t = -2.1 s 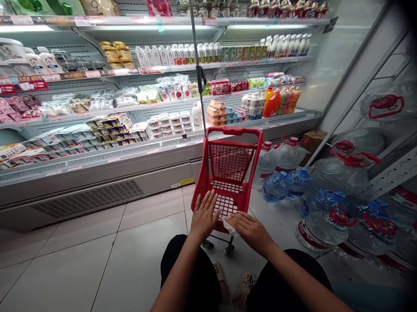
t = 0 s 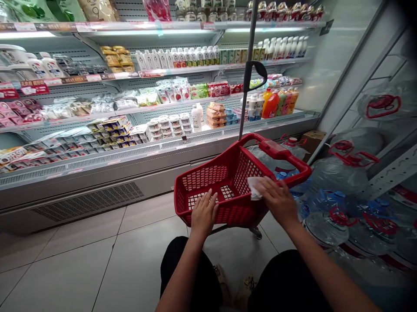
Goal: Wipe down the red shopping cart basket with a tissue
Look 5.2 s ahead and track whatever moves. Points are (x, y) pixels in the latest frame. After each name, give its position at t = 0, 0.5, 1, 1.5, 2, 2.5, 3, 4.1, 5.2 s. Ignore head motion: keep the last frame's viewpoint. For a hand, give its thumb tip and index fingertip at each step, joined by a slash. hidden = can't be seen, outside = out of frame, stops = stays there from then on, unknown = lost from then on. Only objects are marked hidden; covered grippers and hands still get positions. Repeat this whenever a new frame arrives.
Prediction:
small red shopping cart: (233, 185) (235, 184) (234, 181) (233, 180) (226, 176) (227, 174) (229, 176) (224, 175) (230, 178)
white tissue: (255, 187) (237, 195) (270, 179) (241, 186) (235, 187) (222, 218) (243, 185) (250, 211) (251, 199)
left hand: (216, 205)/(217, 193) (219, 205)/(220, 193) (221, 199)/(221, 186) (231, 204)/(226, 187) (221, 213)/(217, 192) (228, 220)/(221, 196) (223, 210)/(217, 195) (240, 228)/(240, 202) (221, 204)/(230, 183)
right hand: (265, 194)/(255, 183) (247, 200)/(235, 190) (278, 186)/(269, 173) (251, 189)/(239, 180) (243, 191)/(231, 181) (224, 214)/(213, 204) (250, 192)/(242, 184) (253, 219)/(246, 206) (252, 202)/(249, 197)

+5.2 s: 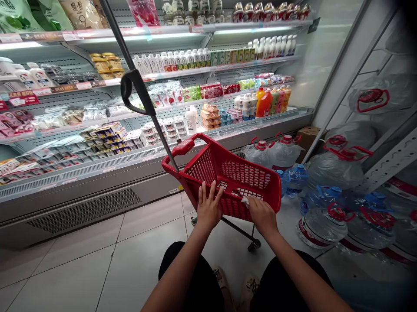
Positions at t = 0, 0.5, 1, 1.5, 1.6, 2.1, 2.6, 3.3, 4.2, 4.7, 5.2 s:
small red shopping cart: (225, 180) (229, 181) (239, 181) (238, 181) (239, 182) (241, 184) (242, 184) (244, 181) (239, 182) (234, 181) (234, 181)
white tissue: (246, 201) (261, 201) (231, 183) (249, 189) (242, 186) (238, 188) (229, 188) (215, 178) (257, 193) (259, 192) (253, 193)
left hand: (217, 208)/(225, 186) (200, 194)/(205, 177) (216, 199)/(219, 180) (210, 200)/(219, 181) (212, 201)/(219, 181) (214, 202)/(221, 182) (212, 203)/(219, 182) (222, 198)/(224, 177) (214, 197)/(216, 178) (212, 196)/(215, 178) (210, 197)/(215, 178)
right hand: (248, 203)/(245, 199) (266, 206)/(259, 192) (220, 197)/(220, 182) (254, 192)/(250, 186) (247, 189)/(244, 186) (236, 198)/(230, 183) (238, 196)/(228, 183) (210, 193)/(204, 178) (258, 203)/(250, 188) (256, 201)/(249, 185) (256, 202)/(246, 187)

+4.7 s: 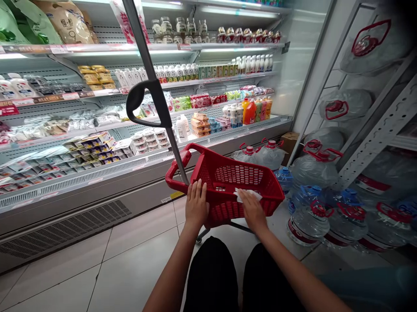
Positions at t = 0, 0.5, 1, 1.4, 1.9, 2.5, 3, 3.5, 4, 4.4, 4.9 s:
small red shopping cart: (225, 185) (225, 185) (226, 183) (222, 182) (218, 180) (212, 178) (211, 178) (215, 181) (220, 181) (222, 180) (227, 181)
white tissue: (248, 195) (243, 196) (234, 194) (266, 197) (236, 194) (233, 199) (228, 211) (252, 203) (240, 216) (225, 221) (227, 205)
left hand: (204, 201)/(207, 183) (203, 203)/(206, 183) (219, 208)/(223, 188) (210, 205)/(219, 186) (217, 206)/(226, 188) (225, 204)/(229, 189) (216, 197)/(215, 185) (220, 202)/(216, 193) (204, 197)/(208, 187) (218, 205)/(219, 194) (213, 206)/(212, 192)
right hand: (246, 203)/(239, 189) (246, 205)/(237, 190) (234, 203)/(227, 189) (272, 207)/(264, 192) (238, 201)/(229, 188) (238, 207)/(229, 194) (236, 219)/(222, 207) (260, 209)/(247, 202) (246, 221)/(232, 212) (234, 229)/(219, 220) (236, 211)/(223, 202)

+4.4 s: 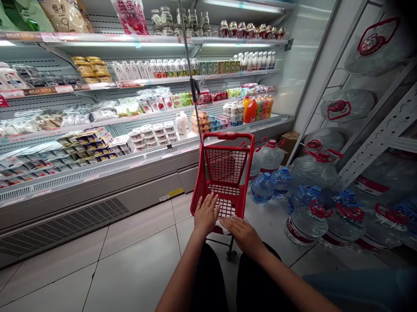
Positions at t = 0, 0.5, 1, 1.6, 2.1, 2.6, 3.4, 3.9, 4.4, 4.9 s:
small red shopping cart: (222, 180) (228, 181) (232, 183) (233, 186) (230, 189) (229, 187) (230, 181) (240, 180) stops
white tissue: (225, 223) (227, 206) (241, 191) (253, 189) (253, 188) (241, 194) (227, 200) (233, 206) (253, 193) (242, 215)
left hand: (218, 206)/(218, 194) (213, 207)/(212, 193) (212, 210)/(209, 197) (219, 214)/(213, 195) (237, 218)/(232, 197) (236, 216)/(230, 195) (221, 219)/(217, 198) (221, 218)/(219, 200) (230, 230)/(232, 209) (219, 210)/(215, 203)
right hand: (235, 230)/(219, 222) (236, 212)/(223, 203) (254, 199)/(241, 188) (266, 198)/(253, 186) (266, 199)/(252, 186) (250, 203)/(239, 191) (240, 204)/(227, 194) (243, 211)/(231, 200) (265, 199)/(253, 188) (252, 221)/(241, 208)

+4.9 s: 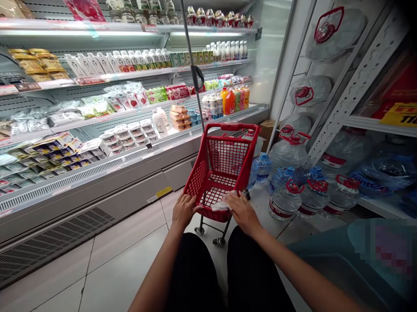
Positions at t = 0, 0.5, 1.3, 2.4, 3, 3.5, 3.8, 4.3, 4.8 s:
small red shopping cart: (222, 172) (215, 174) (208, 172) (208, 172) (208, 174) (207, 175) (206, 174) (207, 174) (210, 173)
white tissue: (222, 204) (220, 218) (220, 210) (241, 200) (233, 188) (250, 183) (218, 181) (205, 183) (204, 183)
left hand: (201, 203)/(198, 197) (202, 215)/(203, 205) (208, 216)/(209, 201) (198, 193)/(207, 179) (215, 198)/(220, 182) (187, 187)/(192, 174) (194, 191)/(196, 175) (192, 192)/(192, 175) (199, 193)/(197, 175)
right hand: (232, 207)/(221, 198) (232, 217)/(218, 208) (222, 220)/(210, 207) (240, 212)/(237, 196) (222, 201)/(222, 185) (247, 190)/(245, 177) (215, 189)/(210, 177) (208, 186)/(202, 177) (185, 190)/(181, 179)

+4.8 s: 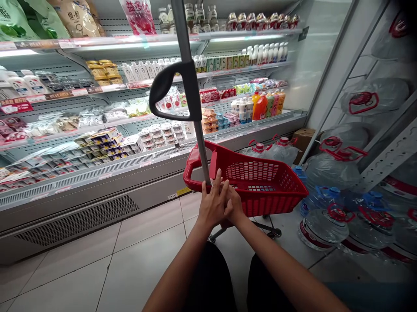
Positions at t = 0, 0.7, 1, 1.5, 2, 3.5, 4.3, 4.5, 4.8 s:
small red shopping cart: (244, 180) (246, 181) (241, 181) (232, 180) (228, 178) (235, 181) (242, 182) stops
white tissue: (234, 190) (234, 189) (241, 190) (266, 195) (255, 196) (278, 213) (251, 225) (247, 229) (267, 215)
left hand: (230, 200)/(229, 180) (231, 197)/(230, 179) (223, 194)/(224, 178) (226, 197)/(227, 184) (219, 191)/(223, 177) (233, 208)/(228, 199) (234, 211)/(230, 206) (234, 211)/(230, 207) (229, 209)/(230, 204)
right hand: (214, 194)/(211, 181) (240, 194)/(234, 182) (247, 194)/(240, 184) (269, 199)/(263, 190) (261, 199)/(253, 190) (288, 202)/(276, 190) (250, 235)/(237, 222) (253, 231)/(235, 218) (281, 226)/(260, 220)

